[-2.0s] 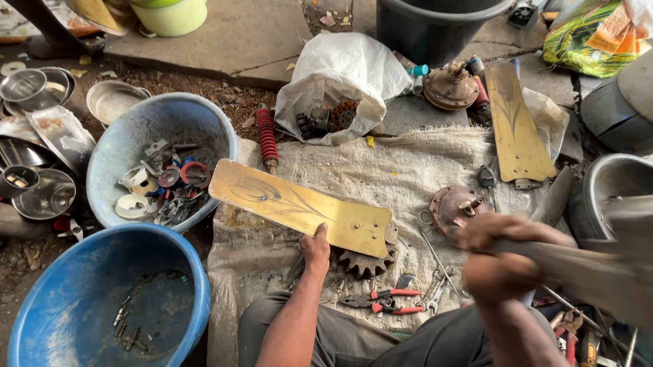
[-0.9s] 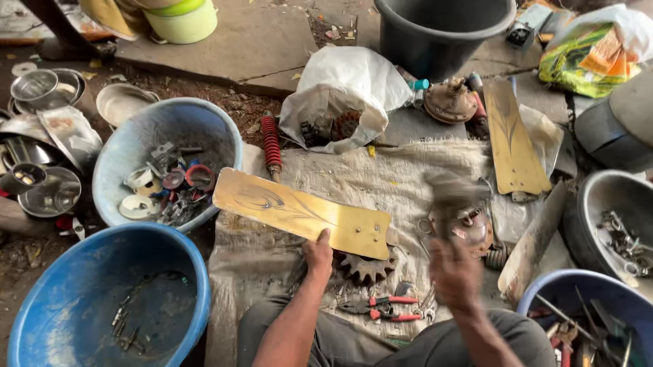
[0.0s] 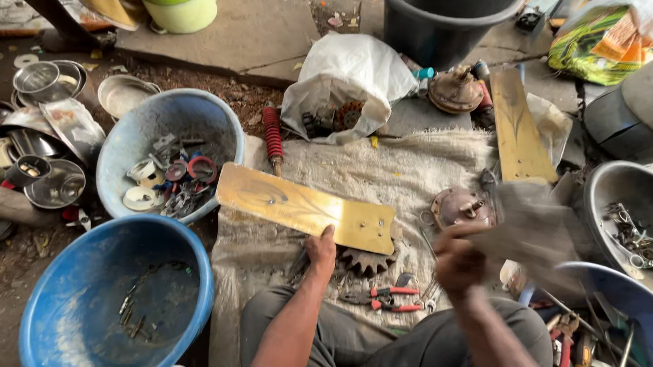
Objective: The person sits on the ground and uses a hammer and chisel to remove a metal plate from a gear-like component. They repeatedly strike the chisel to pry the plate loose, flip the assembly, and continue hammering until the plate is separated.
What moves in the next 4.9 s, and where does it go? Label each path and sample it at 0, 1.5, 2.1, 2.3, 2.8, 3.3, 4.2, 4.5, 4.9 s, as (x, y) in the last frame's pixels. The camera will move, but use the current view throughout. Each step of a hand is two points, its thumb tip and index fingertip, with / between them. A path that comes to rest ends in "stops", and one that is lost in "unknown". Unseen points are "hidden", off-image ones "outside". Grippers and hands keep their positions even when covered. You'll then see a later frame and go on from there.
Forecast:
golden ceiling fan blade with metal bracket: (306, 208) (312, 200) (311, 205) (306, 203) (297, 204) (295, 203) (298, 200) (290, 200) (293, 211)
ball-peen hammer: (510, 236) (385, 237) (382, 244) (396, 238) (438, 235) (532, 219) (504, 256) (403, 240) (413, 268)
left hand: (331, 227)/(328, 241) (334, 225)/(328, 227) (332, 224)/(329, 239) (329, 224)/(326, 221) (323, 219)/(324, 236) (322, 219)/(322, 237) (323, 219)/(324, 234) (317, 217)/(316, 218) (321, 226)/(318, 218)
right hand: (446, 243)/(441, 241) (385, 256)/(392, 267) (388, 255)/(397, 267) (397, 260)/(400, 274) (420, 248)/(414, 246) (460, 255)/(445, 252) (409, 241)/(412, 239) (405, 257)/(401, 273) (404, 258)/(407, 262)

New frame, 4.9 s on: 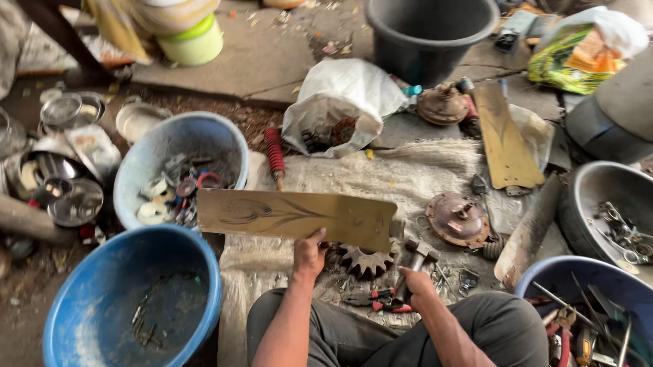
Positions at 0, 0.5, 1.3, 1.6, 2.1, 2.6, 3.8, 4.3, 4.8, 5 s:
golden ceiling fan blade with metal bracket: (298, 216) (317, 235) (343, 219) (342, 220) (343, 217) (364, 215) (335, 236) (328, 234) (316, 245) (319, 238)
ball-peen hammer: (413, 269) (388, 281) stops
left hand: (324, 230)/(321, 223) (309, 224)/(329, 217) (337, 238)/(335, 236) (335, 234)/(332, 231) (335, 234)/(331, 232) (367, 244)/(373, 235) (352, 215)/(339, 207) (351, 214)/(337, 218) (350, 228)/(334, 224) (350, 224)/(335, 217)
right hand: (405, 261)/(409, 266) (395, 271)/(387, 258) (377, 275)/(368, 267) (391, 261)/(397, 251) (385, 258)/(390, 249) (441, 249)/(442, 234) (385, 248)/(401, 237) (381, 255)/(386, 246) (392, 243)/(400, 238) (390, 242)/(399, 240)

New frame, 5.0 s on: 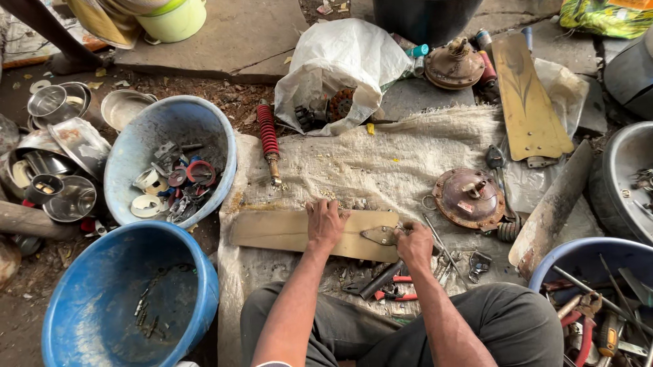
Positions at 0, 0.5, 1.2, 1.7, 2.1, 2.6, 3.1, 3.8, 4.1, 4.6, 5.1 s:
golden ceiling fan blade with metal bracket: (317, 232) (324, 239) (330, 246) (314, 233) stops
ball-peen hammer: (388, 275) (388, 275) (388, 275) (398, 273) (410, 266) (409, 264) (445, 268) (448, 261) (460, 253) (484, 265) (478, 251)
rusty steel chisel: hidden hidden (299, 293) (344, 294) (372, 233) (379, 219) (389, 228) (395, 234) (390, 233) (398, 243) (398, 242)
left hand: (352, 214)/(337, 206) (303, 268)/(300, 266) (286, 259)/(281, 258) (335, 264)/(334, 244) (375, 211)/(367, 223) (390, 208)/(380, 219) (400, 217)/(390, 229) (404, 229)/(397, 236) (405, 225)/(402, 233) (412, 233)/(400, 242) (415, 239)/(405, 245)
right hand: (396, 231)/(407, 227) (396, 232)/(409, 224) (413, 239)/(420, 232) (400, 245)/(401, 250) (410, 246)/(409, 254) (409, 248)/(403, 255) (440, 250)/(447, 245) (437, 276)/(450, 284) (451, 273)/(457, 271) (471, 287)/(471, 294) (465, 285)/(473, 293)

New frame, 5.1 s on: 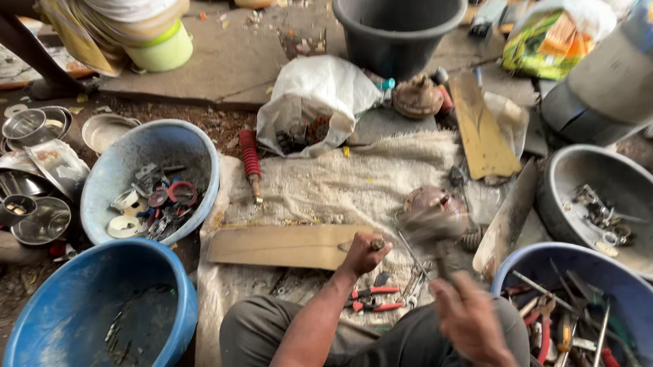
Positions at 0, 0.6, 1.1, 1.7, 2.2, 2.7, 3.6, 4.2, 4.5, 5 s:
ball-peen hammer: (444, 250) (476, 256) (421, 276) (386, 274) (387, 274) (387, 269) (507, 224) (573, 265) (405, 267) (396, 265)
rusty steel chisel: (374, 247) (373, 246) (360, 239) (332, 239) (345, 225) (353, 224) (372, 235) (370, 236) (370, 246) (348, 237)
left hand: (389, 248)/(380, 255) (386, 244)/(375, 251) (376, 240)/(374, 241) (328, 223)/(331, 236) (356, 208)/(357, 222) (369, 215)/(361, 228) (386, 227)/(377, 237) (384, 227)/(375, 240) (376, 232)/(380, 235) (361, 227)/(363, 234)
right hand: (435, 287)/(443, 295) (467, 292)/(457, 298) (416, 288)/(418, 303) (378, 274)/(377, 288) (377, 272)/(377, 287) (379, 271)/(377, 285) (459, 276)/(448, 269) (462, 265)/(458, 257) (407, 278)/(413, 285) (393, 267)/(389, 284)

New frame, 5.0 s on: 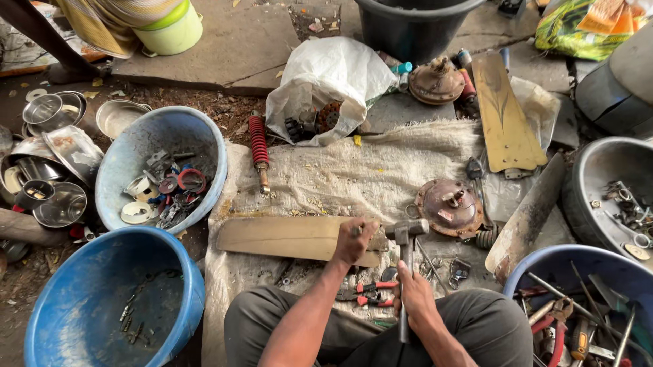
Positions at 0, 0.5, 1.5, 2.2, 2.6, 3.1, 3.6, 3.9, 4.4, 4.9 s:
golden ceiling fan blade with metal bracket: (300, 238) (305, 234) (298, 236) (298, 236) (298, 236) (298, 236) (298, 236) (298, 236) (298, 236) (289, 229)
ball-peen hammer: (405, 263) (393, 261) (389, 262) (385, 266) (387, 266) (410, 263) (566, 201) (408, 264) (403, 247) (423, 232)
rusty steel chisel: (357, 231) (330, 236) (337, 223) (336, 226) (334, 226) (359, 231) (357, 231) (358, 232) (359, 233) (331, 216)
left hand: (371, 222)/(372, 229) (333, 219)/(332, 233) (345, 210)/(341, 225) (347, 212)/(342, 225) (344, 212)/(341, 226) (370, 222)/(368, 230) (370, 226)/(368, 228) (376, 234)/(373, 240) (371, 231)/(370, 234) (348, 214)/(342, 227)
right hand: (402, 265)/(398, 281) (388, 264)/(387, 280) (383, 266)/(383, 282) (378, 270)/(378, 285) (380, 270)/(379, 285) (401, 277)/(408, 273) (494, 268)/(488, 267) (425, 281)/(431, 284) (417, 279)/(422, 280) (417, 254)/(414, 266)

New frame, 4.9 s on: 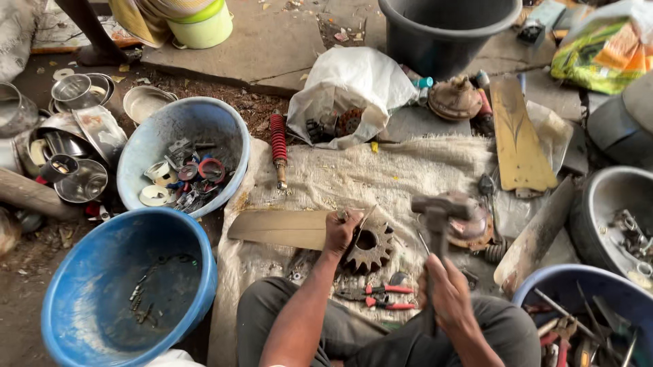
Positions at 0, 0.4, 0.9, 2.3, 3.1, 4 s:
golden ceiling fan blade with metal bracket: (298, 229) (293, 237) (312, 235) (312, 235) (314, 224) (300, 226)
ball-peen hammer: (438, 240) (406, 268) (381, 291) stops
rusty steel chisel: (343, 219) (340, 230) (363, 250) (310, 243) hidden hidden
left hand: (360, 218)/(353, 231) (353, 222)/(353, 227) (376, 241)/(368, 245) (323, 232)/(322, 235) (329, 239)/(311, 223) (349, 219)/(338, 214)
right hand: (429, 261)/(424, 272) (395, 264)/(396, 275) (381, 263)/(385, 253) (374, 246)/(374, 251) (384, 248)/(380, 247) (380, 253)/(397, 239)

